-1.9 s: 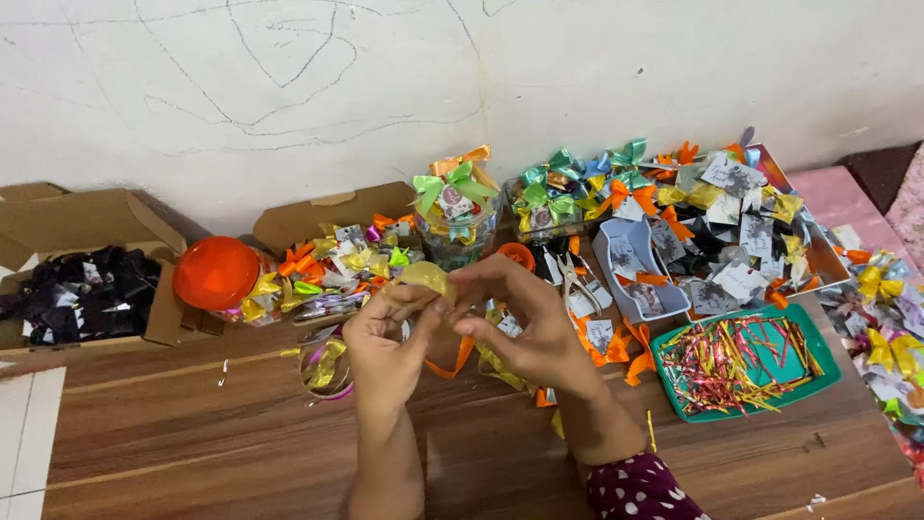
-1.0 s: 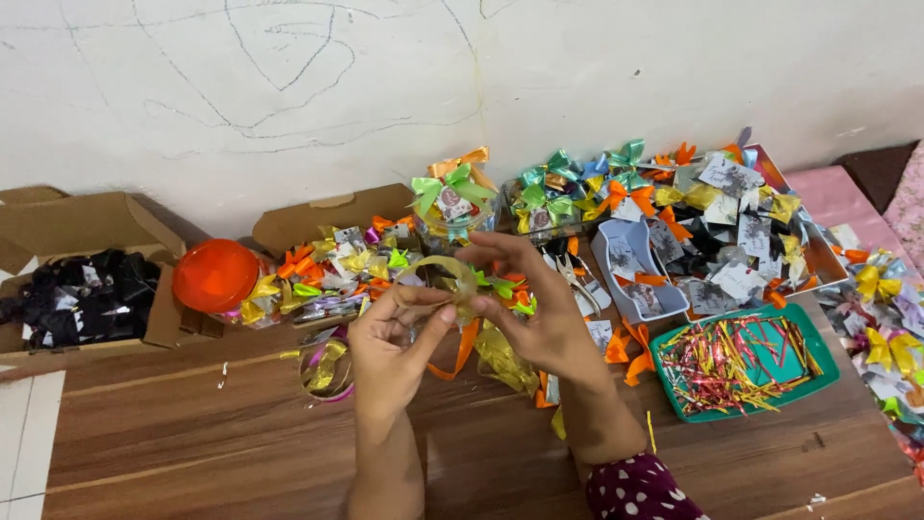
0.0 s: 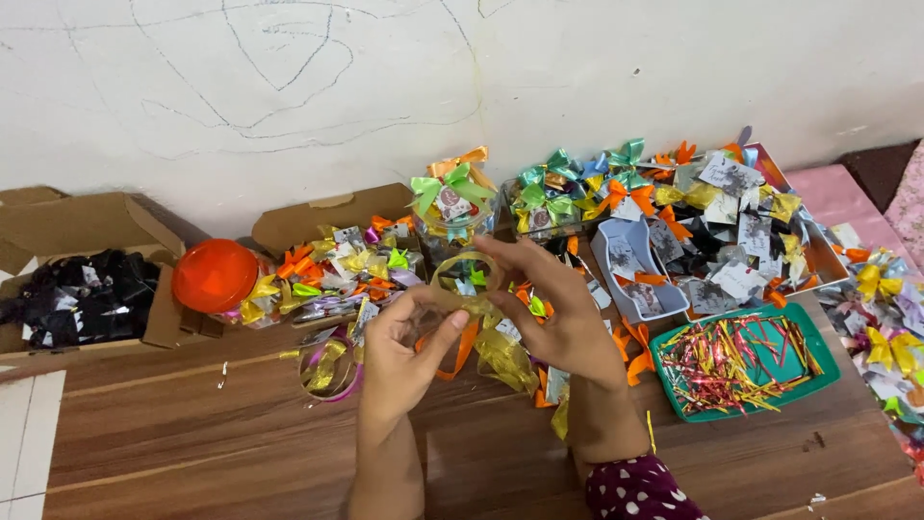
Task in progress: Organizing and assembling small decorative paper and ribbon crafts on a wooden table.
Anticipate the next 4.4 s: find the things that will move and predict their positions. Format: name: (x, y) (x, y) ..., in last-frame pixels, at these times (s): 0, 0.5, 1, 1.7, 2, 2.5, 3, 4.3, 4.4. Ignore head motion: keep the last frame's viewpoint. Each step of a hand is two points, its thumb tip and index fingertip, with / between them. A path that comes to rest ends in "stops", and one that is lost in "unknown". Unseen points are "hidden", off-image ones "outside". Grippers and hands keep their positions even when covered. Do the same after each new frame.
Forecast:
sheer gold ribbon bow: (466, 286) (455, 300) (443, 314) (450, 301) (456, 299) (459, 295) (449, 289) (459, 299) (459, 303)
left hand: (466, 315)/(461, 300) (455, 316)/(458, 306) (447, 323)/(449, 301) (461, 321)/(462, 315) (456, 315)/(462, 313) (439, 299)/(448, 291) (449, 309)/(450, 292) (452, 317)/(453, 309) (457, 330)/(451, 311)
right hand: (493, 290)/(475, 243) (489, 290)/(463, 282) (489, 315)/(456, 321) (475, 315)/(454, 311) (477, 310)/(457, 288) (486, 318)/(498, 254) (472, 292)/(486, 247) (479, 302)/(459, 294) (482, 299)/(466, 299)

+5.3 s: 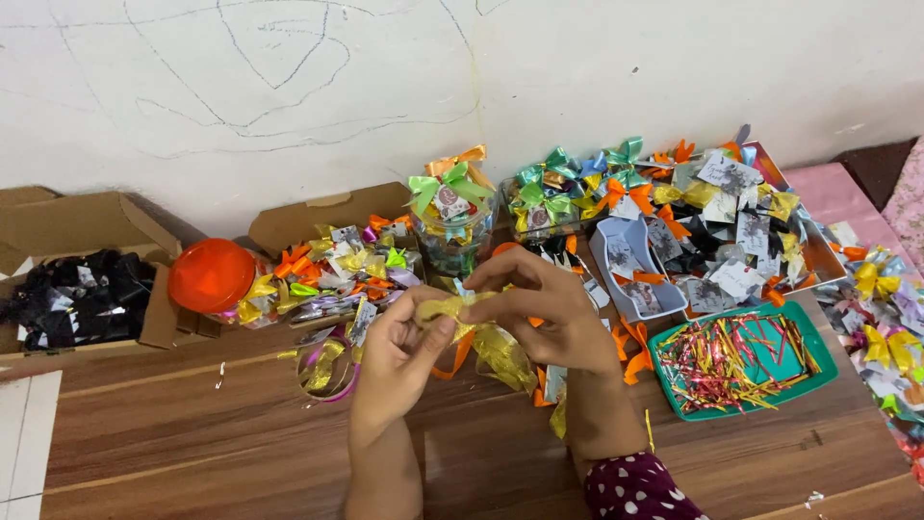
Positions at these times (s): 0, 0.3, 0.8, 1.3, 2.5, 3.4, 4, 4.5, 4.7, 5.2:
sheer gold ribbon bow: (450, 309) (453, 316) (453, 301) (450, 298) (458, 314) (448, 286) (459, 302) (449, 322) stops
left hand: (450, 323)/(454, 313) (451, 328)/(452, 305) (451, 319)/(451, 307) (448, 317)/(453, 304) (465, 327)/(453, 292) (466, 322)/(439, 270) (461, 321)/(454, 314) (451, 321)/(450, 308) (446, 321)/(446, 309) (454, 321)/(444, 295)
right hand: (490, 303)/(464, 321) (497, 300)/(469, 325) (490, 290)/(456, 298) (486, 297)/(455, 301) (493, 290)/(453, 309) (478, 290)/(471, 238) (476, 301)/(455, 265) (476, 320)/(464, 314) (473, 336)/(459, 325) (476, 327)/(460, 318)

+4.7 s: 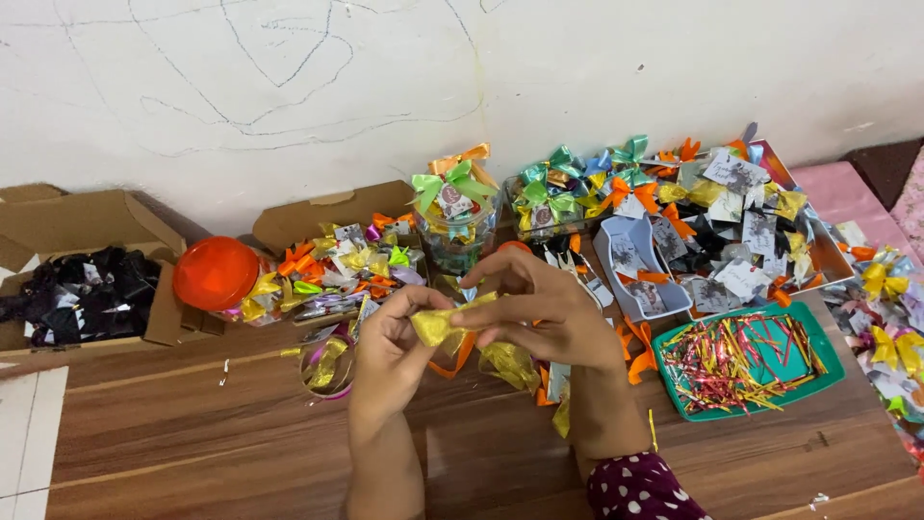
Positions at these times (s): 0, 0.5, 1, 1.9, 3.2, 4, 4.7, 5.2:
sheer gold ribbon bow: (449, 321) (455, 319) (458, 313) (467, 310) (460, 328) (454, 344) (457, 341) (468, 339)
left hand: (448, 321)/(448, 308) (456, 321)/(446, 294) (460, 324)/(450, 297) (453, 316)/(453, 302) (446, 343)/(447, 326) (441, 361)/(440, 345) (442, 355)/(443, 341) (450, 352)/(453, 336)
right hand: (475, 336)/(461, 325) (478, 327)/(462, 318) (488, 305)/(468, 313) (497, 299)/(471, 271) (547, 253)/(540, 247) (530, 289)/(537, 288) (557, 288)/(556, 280) (545, 297)/(547, 288)

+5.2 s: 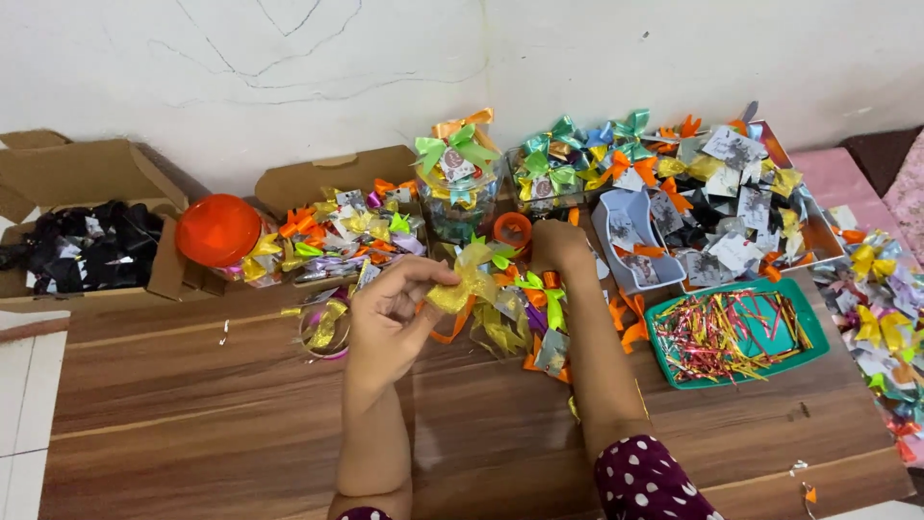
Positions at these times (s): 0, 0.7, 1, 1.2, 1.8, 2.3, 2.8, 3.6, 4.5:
small metal pin: hidden (522, 264) (502, 273) (511, 269) hidden hidden hidden (520, 251) hidden
left hand: (447, 294)/(451, 279) (460, 297)/(463, 277) (463, 295)/(458, 278) (457, 293)/(448, 279) (466, 303)/(462, 280) (458, 303)/(457, 283) (456, 292)/(454, 275) (458, 296)/(459, 277) (466, 293)/(461, 275)
right hand: (541, 268)/(542, 259) (518, 269)/(529, 259) (509, 284)/(496, 286) (525, 280)/(510, 269) (484, 273)/(483, 278) (483, 272)/(484, 279) (481, 273)/(484, 278) (483, 275)/(493, 286) (477, 272)/(489, 284)

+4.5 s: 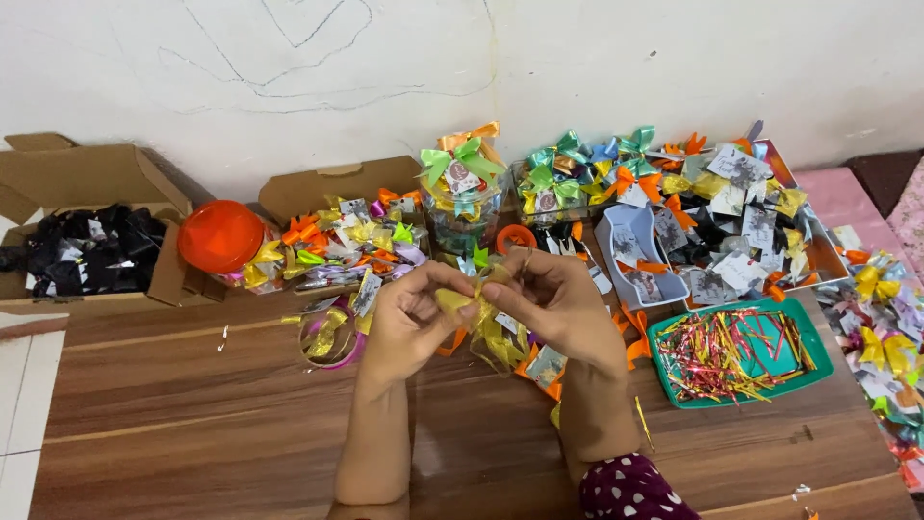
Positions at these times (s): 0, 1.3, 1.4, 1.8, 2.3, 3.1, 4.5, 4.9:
sheer gold ribbon bow: (474, 298) (482, 321) (482, 321) (479, 309) (455, 300) (467, 263) (458, 263) (434, 267)
left hand: (473, 310)/(468, 291) (496, 326)/(493, 303) (496, 332)/(490, 306) (464, 318)/(474, 297) (449, 310)/(448, 292) (462, 301)/(426, 234) (483, 311)/(442, 258) (446, 289)/(443, 274)
right hand: (485, 290)/(497, 302) (486, 300)/(488, 297) (489, 297)/(491, 295) (500, 292)/(500, 289) (529, 265)/(487, 264) (493, 278)/(494, 292) (495, 265)/(486, 269) (497, 276)/(487, 276)

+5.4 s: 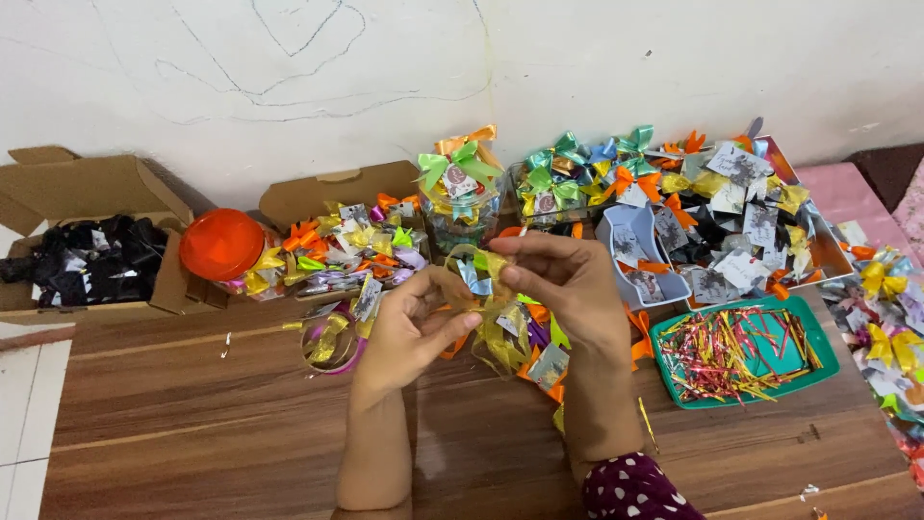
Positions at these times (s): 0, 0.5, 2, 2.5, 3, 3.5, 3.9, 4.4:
sheer gold ribbon bow: (478, 280) (485, 266) (456, 262) (473, 258) (492, 271) (460, 296) (469, 301) (468, 298)
left hand: (474, 323)/(468, 297) (467, 290)/(469, 279) (440, 272)/(424, 237) (471, 279)/(455, 250) (486, 300)/(475, 270) (471, 305)/(467, 272) (468, 300)/(461, 281) (470, 300)/(459, 289)
right hand: (496, 277)/(496, 244) (507, 267)/(519, 215) (477, 304)/(468, 294) (481, 273)/(487, 282) (532, 254)/(510, 214) (489, 307)/(472, 290) (497, 292)/(475, 293) (492, 297)/(483, 303)

